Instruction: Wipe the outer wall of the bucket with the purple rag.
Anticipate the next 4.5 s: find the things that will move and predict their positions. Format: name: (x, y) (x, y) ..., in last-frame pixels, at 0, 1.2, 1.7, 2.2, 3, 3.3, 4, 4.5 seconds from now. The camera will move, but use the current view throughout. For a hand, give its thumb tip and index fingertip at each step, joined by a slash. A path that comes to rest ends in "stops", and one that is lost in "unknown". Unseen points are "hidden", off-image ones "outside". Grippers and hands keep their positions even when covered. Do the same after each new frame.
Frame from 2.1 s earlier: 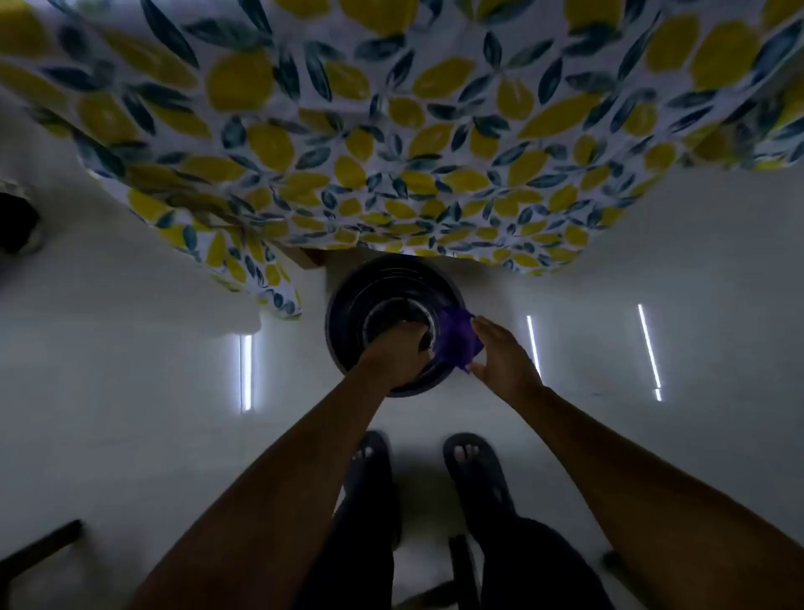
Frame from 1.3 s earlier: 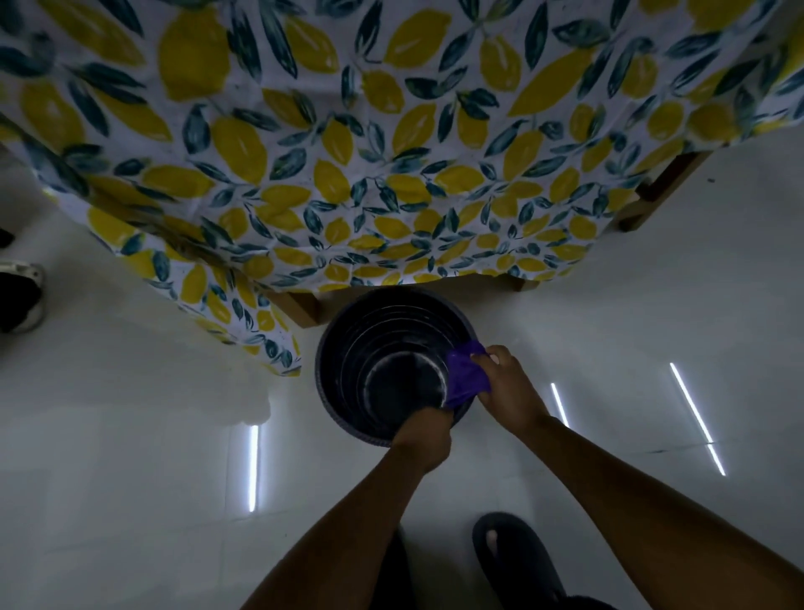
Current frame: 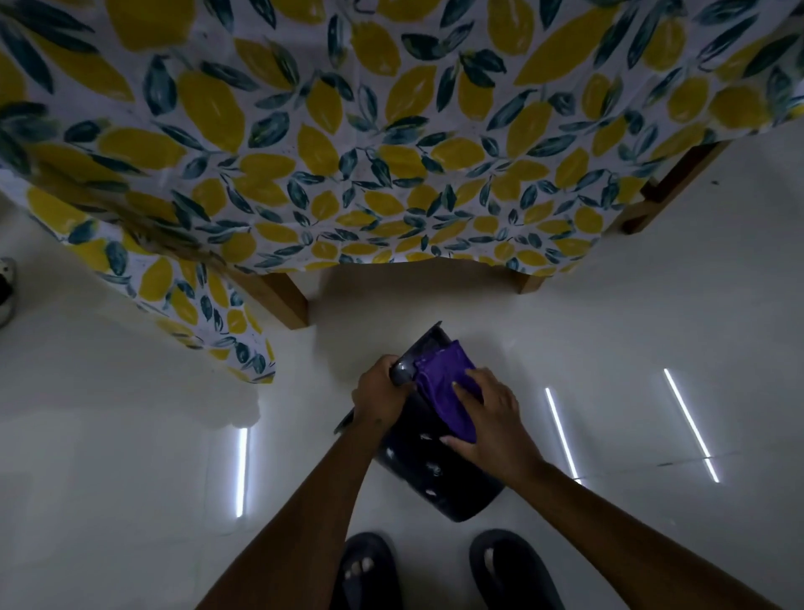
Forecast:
black bucket: (430, 430) (430, 432) (431, 431) (432, 431) (438, 408) stops
purple rag: (447, 384) (445, 384) (441, 382) (442, 382) (453, 390) (453, 388) (458, 393) (468, 397)
left hand: (416, 383)/(407, 369) (402, 397)/(390, 374) (403, 392)/(394, 370) (402, 395)/(395, 372) (418, 397)/(404, 346) (410, 404)/(394, 353) (404, 406)/(395, 347) (404, 405)/(393, 346)
right hand: (444, 437)/(454, 386) (433, 406)/(433, 370) (430, 408)/(426, 373) (427, 409)/(429, 372) (433, 424)/(430, 386) (456, 376)/(460, 350) (433, 411)/(441, 374) (444, 412)/(458, 377)

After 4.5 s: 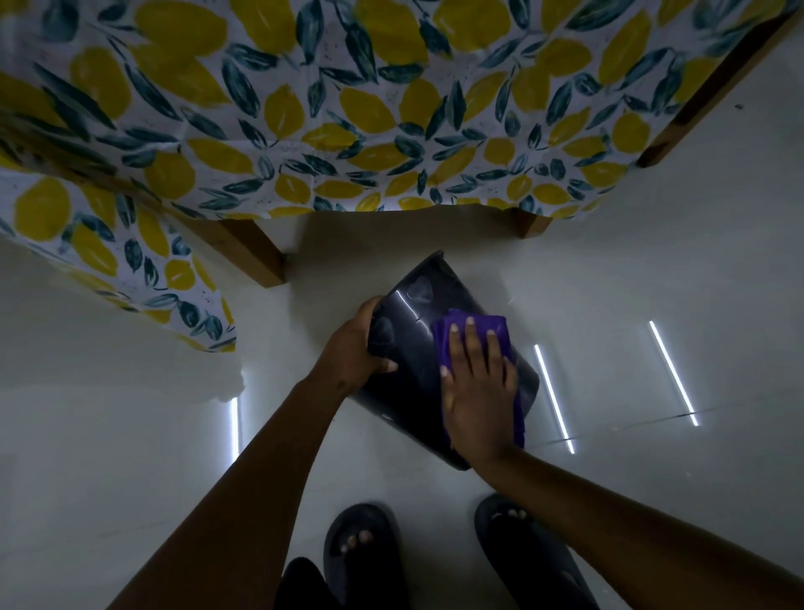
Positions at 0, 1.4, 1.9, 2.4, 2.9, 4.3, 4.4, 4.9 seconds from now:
black bucket: (440, 363) (427, 376) (424, 373) (423, 378) (424, 382) (440, 345) (438, 336) (422, 341)
purple rag: (475, 352) (468, 352) (457, 348) (474, 357) (450, 354) (483, 345) (477, 338) (434, 318)
left hand: (400, 365)/(383, 297) (400, 345)/(374, 317) (407, 336)/(381, 312) (398, 348)/(375, 324) (390, 375)/(376, 330) (394, 353)/(377, 333) (392, 352)/(379, 324) (391, 350)/(359, 299)
right hand: (447, 371)/(461, 330) (440, 363)/(451, 323) (426, 364)/(439, 324) (439, 371)/(455, 330) (442, 348)/(462, 310) (454, 360)/(473, 319) (452, 355)/(469, 312) (431, 301)/(439, 271)

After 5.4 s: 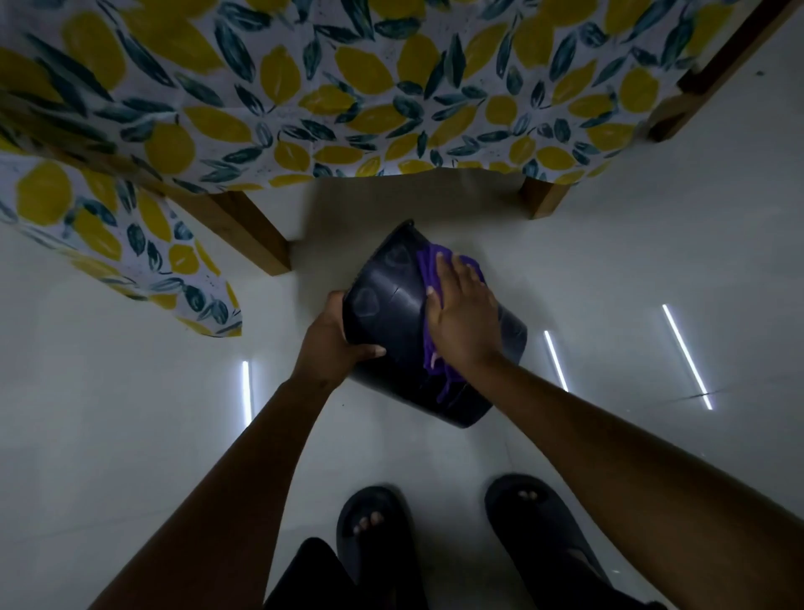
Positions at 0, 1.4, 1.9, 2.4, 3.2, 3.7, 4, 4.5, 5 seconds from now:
black bucket: (425, 328) (417, 345) (417, 340) (418, 355) (434, 348) (429, 351) (429, 354) (430, 364) (425, 364)
purple rag: (436, 308) (438, 324) (430, 319) (451, 328) (448, 314) (447, 314) (452, 325) (458, 339) (457, 344)
left hand: (387, 351)/(359, 301) (386, 333)/(362, 285) (386, 332)/(359, 286) (409, 298)/(379, 295) (401, 322)/(385, 304) (384, 346)/(367, 323) (413, 330)/(394, 304) (406, 315)/(385, 308) (400, 320)/(382, 314)
right hand: (432, 292)/(442, 259) (438, 296)/(449, 270) (423, 297)/(428, 265) (435, 345)/(447, 294) (435, 301)/(440, 267) (433, 312)/(433, 277) (452, 307)/(459, 276) (464, 303)/(469, 285) (456, 300)/(461, 280)

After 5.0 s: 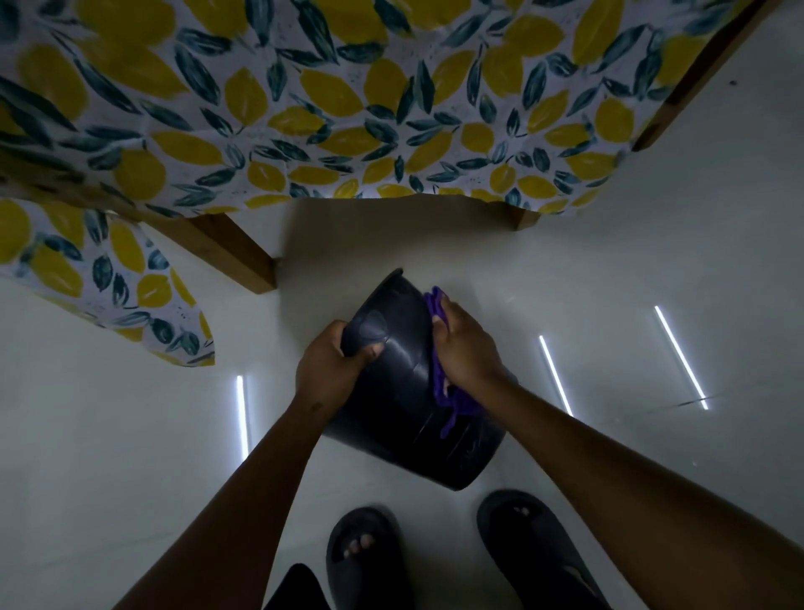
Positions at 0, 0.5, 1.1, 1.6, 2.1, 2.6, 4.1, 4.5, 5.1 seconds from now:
black bucket: (408, 384) (421, 371) (417, 376) (414, 379) (413, 377) (417, 379) (427, 368) (426, 360) (410, 368)
purple rag: (441, 362) (463, 355) (453, 371) (450, 375) (450, 362) (458, 332) (455, 337) (452, 337) (442, 341)
left hand: (381, 341)/(364, 335) (383, 347)/(376, 316) (391, 342)/(369, 313) (386, 346)/(365, 320) (391, 340)/(368, 313) (393, 324)/(369, 302) (396, 329)/(379, 299) (386, 343)/(368, 316) (394, 324)/(372, 304)
right hand: (438, 317)/(444, 296) (426, 361)/(452, 317) (453, 348)/(466, 321) (455, 343)/(469, 323) (460, 321)/(468, 311) (424, 324)/(442, 300) (435, 352)/(445, 307) (442, 324)/(451, 285) (439, 323)/(444, 286)

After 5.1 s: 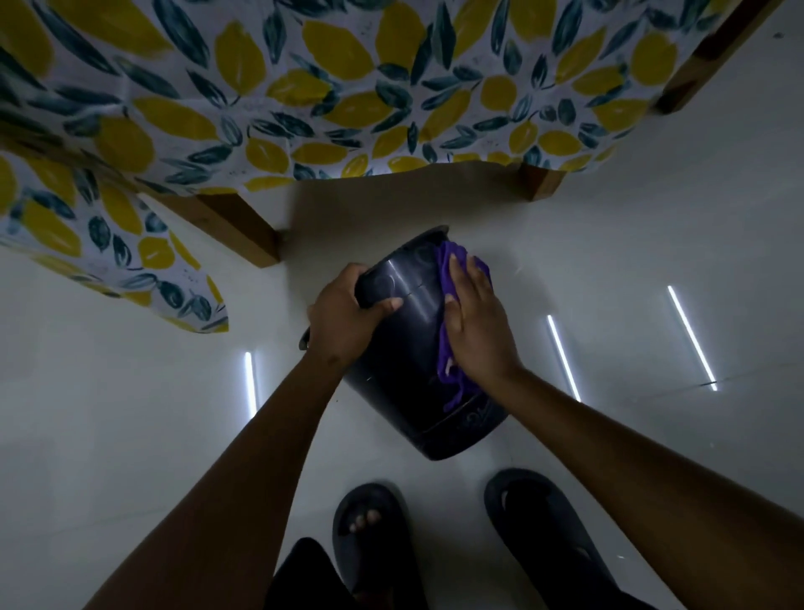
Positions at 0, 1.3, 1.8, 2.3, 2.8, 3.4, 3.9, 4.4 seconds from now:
black bucket: (418, 345) (415, 356) (402, 359) (396, 359) (405, 353) (406, 350) (412, 351) (393, 358)
purple rag: (452, 317) (457, 318) (452, 336) (449, 343) (451, 333) (440, 329) (456, 334) (425, 315)
left hand: (402, 298)/(378, 277) (412, 309)/(391, 267) (392, 313)/(369, 287) (370, 325)/(349, 299) (387, 311)/(363, 289) (375, 311)/(358, 288) (373, 322)/(356, 303) (378, 278)/(360, 282)
right hand: (449, 298)/(455, 258) (431, 343)/(447, 294) (446, 336)/(463, 289) (454, 318)/(461, 286) (455, 298)/(460, 266) (415, 336)/(423, 292) (453, 301)/(469, 266) (396, 334)/(407, 289)

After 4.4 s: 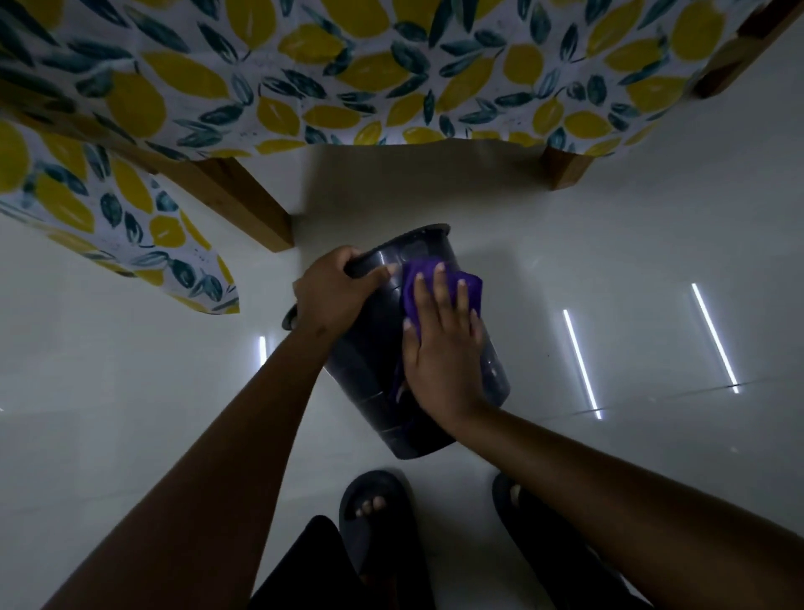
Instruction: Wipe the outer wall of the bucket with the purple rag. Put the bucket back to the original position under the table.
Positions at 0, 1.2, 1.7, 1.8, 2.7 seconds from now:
black bucket: (404, 345) (435, 329) (413, 259) (411, 261) (399, 282)
purple rag: (440, 302) (513, 321) (488, 204) (494, 259) (491, 306)
left hand: (392, 261)/(374, 266) (420, 259)/(401, 274) (439, 295)/(412, 292) (439, 312)/(414, 311) (403, 400)/(384, 381)
right hand: (409, 321)/(422, 274) (535, 289)/(541, 254) (510, 223)/(485, 174) (490, 247)/(484, 195) (488, 293)/(518, 254)

